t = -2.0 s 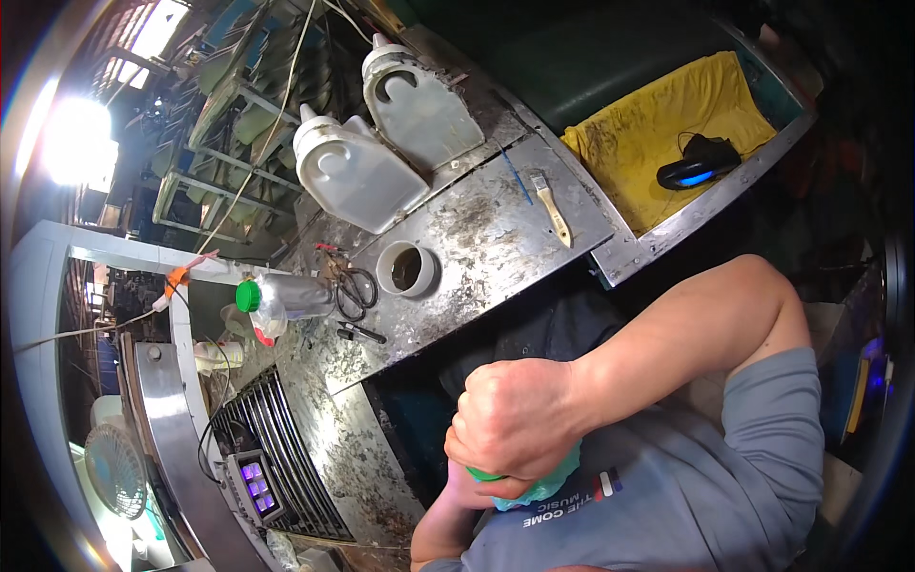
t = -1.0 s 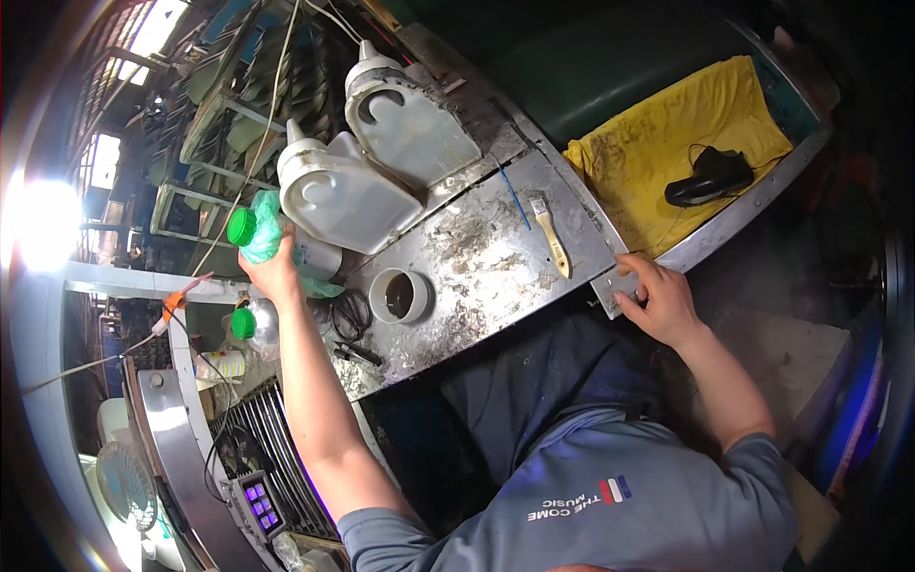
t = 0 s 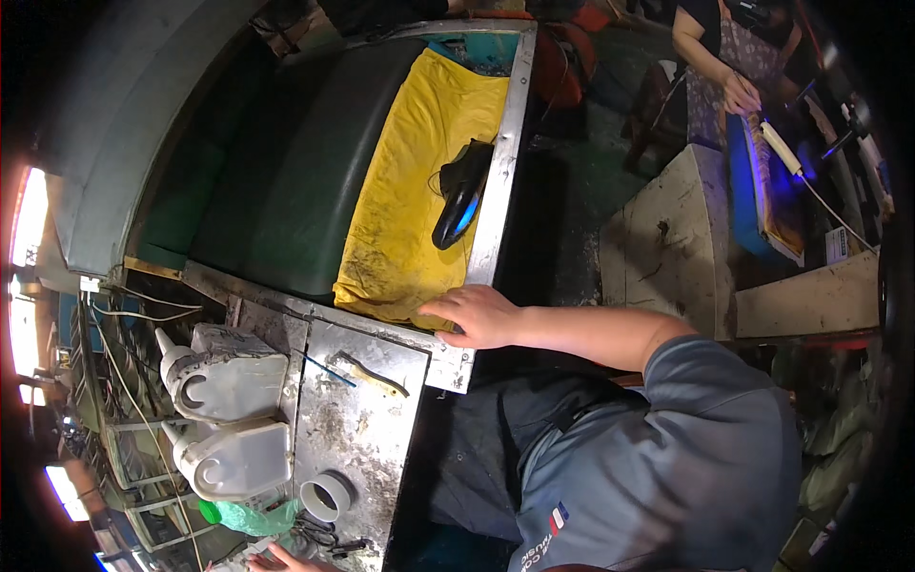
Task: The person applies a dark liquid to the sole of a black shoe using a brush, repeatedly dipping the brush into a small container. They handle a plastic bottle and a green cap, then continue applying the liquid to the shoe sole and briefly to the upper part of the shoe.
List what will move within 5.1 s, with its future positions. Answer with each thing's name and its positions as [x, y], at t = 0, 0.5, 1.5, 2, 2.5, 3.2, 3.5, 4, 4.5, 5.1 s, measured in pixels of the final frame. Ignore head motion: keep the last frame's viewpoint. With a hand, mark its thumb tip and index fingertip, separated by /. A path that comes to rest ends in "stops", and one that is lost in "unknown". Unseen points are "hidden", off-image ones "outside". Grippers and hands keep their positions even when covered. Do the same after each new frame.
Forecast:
black shoe: [462, 193] [462, 193] [405, 168] outside [538, 517] [501, 521] [502, 559] [480, 529] [482, 546] outside
wooden-handled brush: [372, 376] [372, 376] [372, 376] [372, 376] [372, 376] [372, 376] [372, 376] [379, 378] [385, 380] [359, 407]
left hand: [269, 543]/[254, 554] [477, 542]/[476, 537] [495, 536]/[500, 517] outside/[498, 541] [502, 540]/[496, 493] [473, 535]/[447, 534] outside/[449, 538] [501, 551]/[470, 507] [493, 554]/[467, 527] outside
right hand: [441, 338]/[423, 309] [428, 242]/[426, 236] [373, 162]/[366, 87] outside [456, 538]/[420, 517] [411, 538]/[394, 530] outside [376, 402]/[355, 399] [374, 378]/[374, 373] [372, 413]/[351, 410]

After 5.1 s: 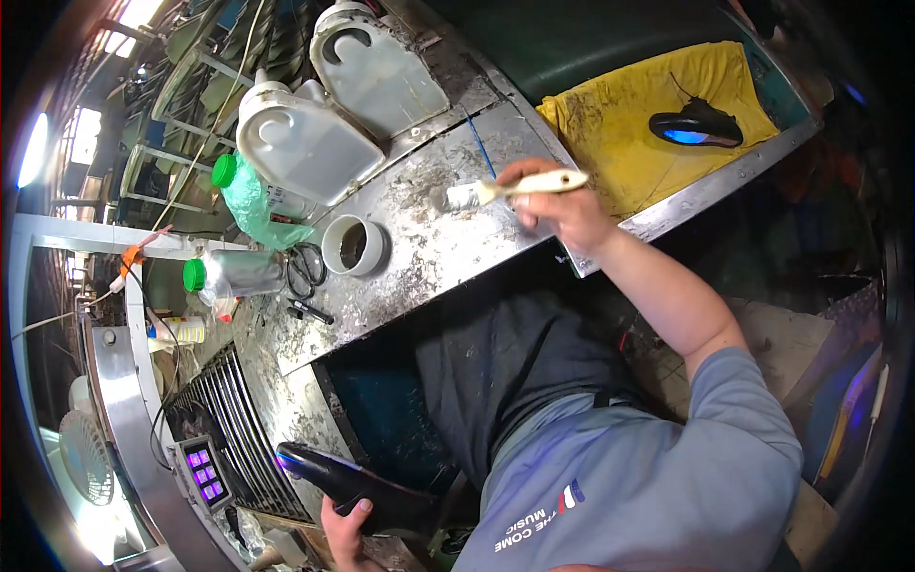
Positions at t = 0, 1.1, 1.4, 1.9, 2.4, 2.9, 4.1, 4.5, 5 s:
black shoe: [357, 489] [332, 498] [331, 494] stops
wooden-handled brush: [515, 187] [494, 253] [494, 257] [431, 333] [360, 424] [378, 433] [481, 423] [532, 396] [517, 398]
black-handled scissors: [300, 266] [300, 266] [300, 266] [300, 266] [300, 266] [300, 266] [605, 337] [599, 366] [576, 364]
left hand: [365, 503]/[348, 482] [334, 494]/[314, 492] [334, 493]/[312, 492] [332, 490]/[290, 482] [366, 431]/[378, 402] [377, 430]/[391, 418] [465, 413]/[479, 401] [516, 389]/[536, 387] [498, 391]/[528, 386]
right hand: [517, 205]/[496, 184] [504, 232]/[492, 240] [505, 240]/[486, 245] [442, 347]/[421, 315] [401, 434]/[370, 428] [320, 321]/[314, 304] [583, 379]/[582, 321] [593, 392]/[616, 360] [572, 393]/[598, 356]

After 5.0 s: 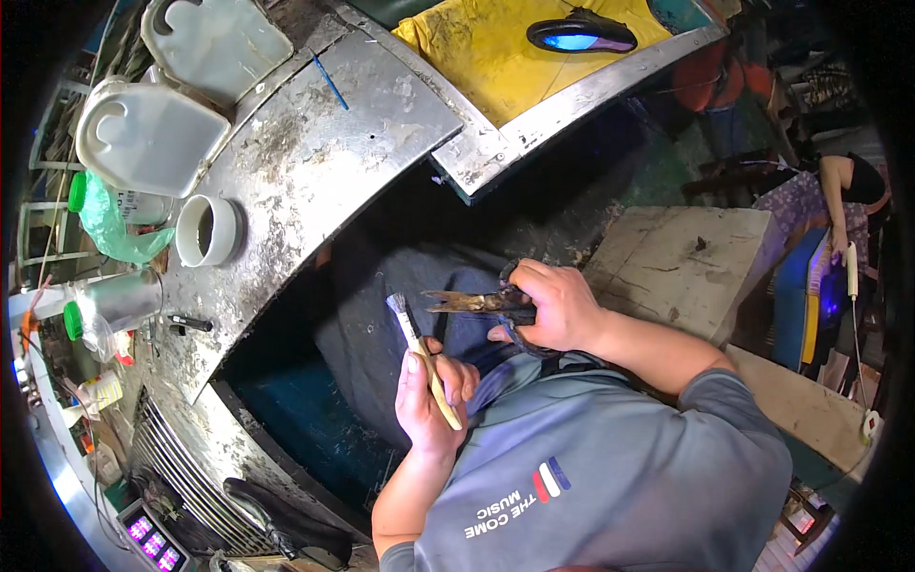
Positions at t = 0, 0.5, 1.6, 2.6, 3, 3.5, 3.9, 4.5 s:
wooden-handled brush: [425, 362] [424, 369] [427, 370] [329, 481] [312, 480] [346, 428] [358, 353] [358, 341]
black-handled scissors: [489, 303] [475, 305] [493, 287] [175, 270] [162, 291] [176, 277] stops
left hand: [403, 358]/[437, 343] [403, 363]/[439, 348] [407, 366]/[442, 351] [318, 489]/[334, 474] [305, 488]/[307, 471] [343, 430]/[343, 407] [301, 512]/[309, 505] [284, 538]/[285, 523]
right hand: [494, 338]/[513, 288] [484, 335]/[504, 288] [489, 323]/[512, 287] [185, 281]/[187, 270] [152, 322]/[137, 294] [372, 440]/[344, 451] [372, 363]/[354, 354] [381, 348]/[349, 343]

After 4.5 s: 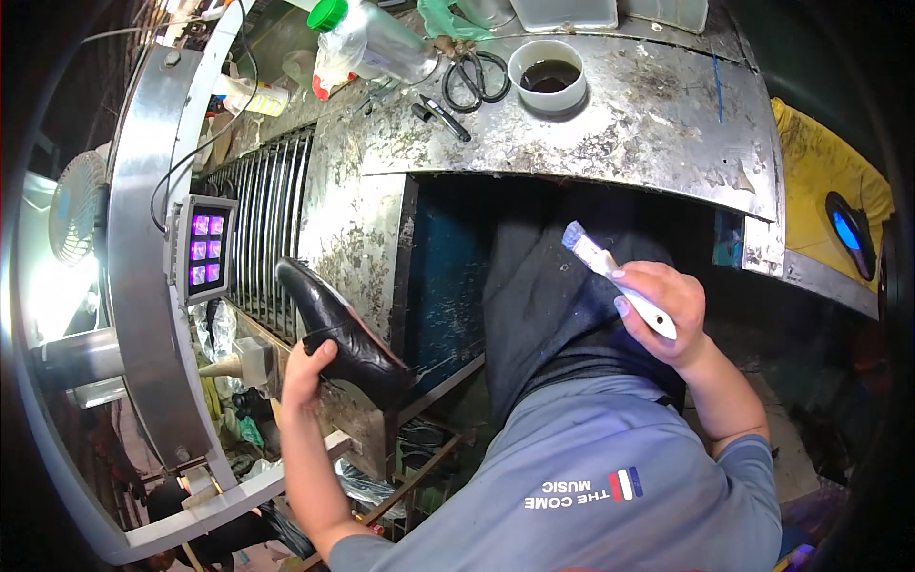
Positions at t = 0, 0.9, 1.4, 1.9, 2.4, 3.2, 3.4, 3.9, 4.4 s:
black shoe: [343, 335] [478, 341] [448, 355] [455, 361] [443, 353] [443, 349] [442, 351] [440, 352] [442, 343]
wooden-handled brush: [619, 280] [569, 48] [552, 11] [579, 51] [581, 67] [543, 253] [521, 248] [526, 260] [563, 299]
left hand: [332, 344]/[339, 330] [455, 397]/[478, 328] [495, 390]/[486, 352] [440, 350]/[413, 320] [414, 344]/[411, 328] [414, 358]/[417, 347] [417, 365]/[421, 351] [414, 358]/[418, 346] [406, 334]/[408, 317]
right hand: [622, 300]/[619, 277] [560, 59]/[562, 45] [534, 21]/[538, 11] [562, 58]/[567, 45] [565, 69]/[566, 54] [505, 281]/[501, 261] [485, 272]/[487, 253] [479, 292]/[484, 283] [513, 333]/[514, 327]

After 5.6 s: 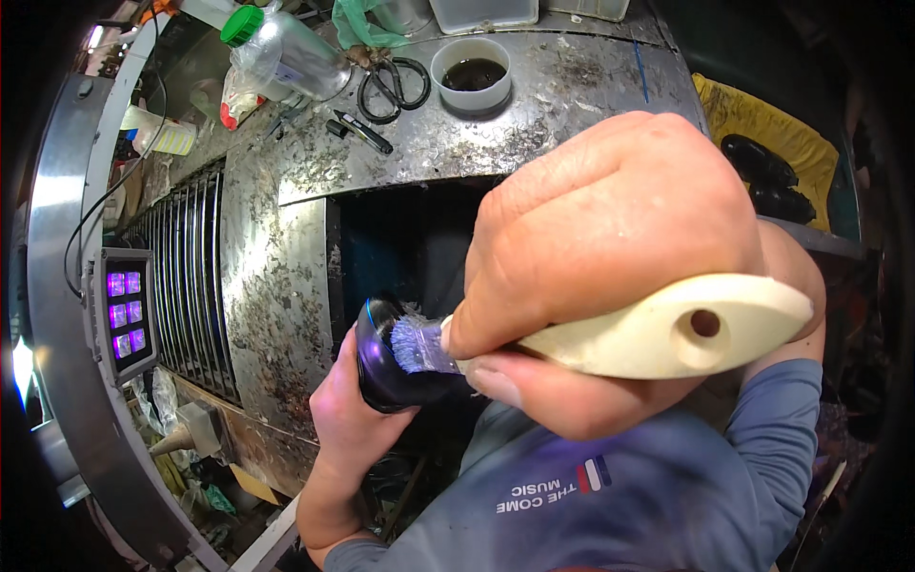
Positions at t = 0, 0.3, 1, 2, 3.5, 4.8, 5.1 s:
black shoe: [400, 360] [404, 355] [403, 350] [411, 368] [402, 363] [381, 360] [382, 362]
wooden-handled brush: [600, 337] [578, 314] [534, 295] [498, 321] [495, 17] [471, 337] [524, 380]
left hand: [425, 389]/[366, 319] [454, 414]/[404, 340] [455, 424]/[412, 359] [402, 390]/[430, 347] [350, 374]/[377, 336] [359, 369]/[385, 332] [341, 375]/[370, 342]
right hand: [490, 349]/[473, 336] [449, 327]/[426, 299] [432, 297]/[424, 291] [457, 329]/[450, 323] [471, 27]/[473, 17] [451, 362]/[451, 334] [487, 381]/[497, 356]

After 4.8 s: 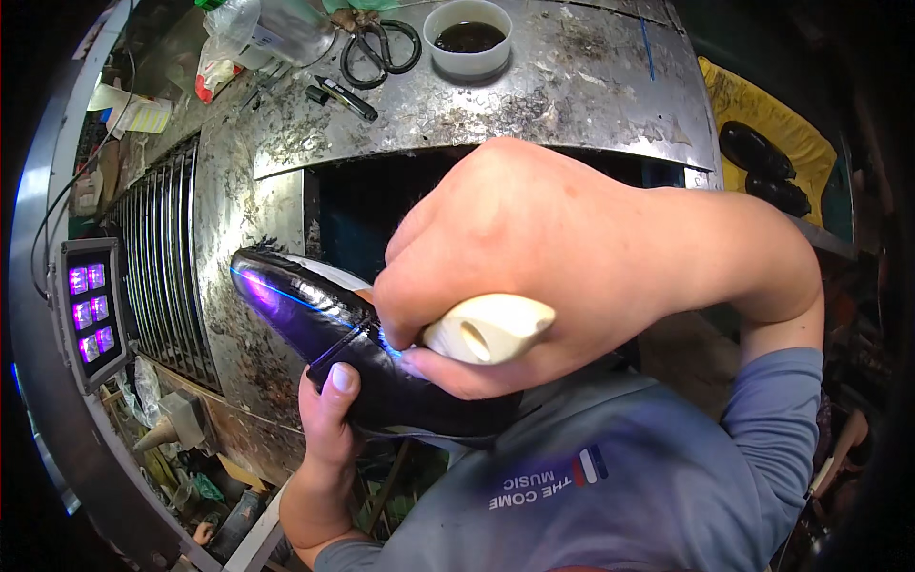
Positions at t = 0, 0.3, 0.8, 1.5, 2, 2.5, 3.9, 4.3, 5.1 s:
black shoe: [365, 350] [365, 351] [364, 342] hidden hidden hidden [426, 369] [338, 376] [168, 291]
wooden-handled brush: [472, 332] [536, 382] [654, 430] [555, 432] [449, 507] [470, 464] [549, 223] [585, 113] [518, 0]
left hand: [341, 364]/[368, 318] [322, 367]/[351, 328] [315, 334]/[362, 288] [442, 319]/[462, 327] [474, 314]/[473, 333] [473, 314]/[468, 335] [456, 362]/[503, 338] [295, 377]/[309, 333] [167, 285]/[162, 293]
right hand: [449, 361]/[449, 328] [493, 383]/[504, 355] [528, 385]/[543, 355] [504, 417]/[515, 383] [475, 411]/[479, 376] [493, 405]/[494, 368] [535, 273]/[522, 255] [578, 143]/[538, 112] [492, 50]/outside

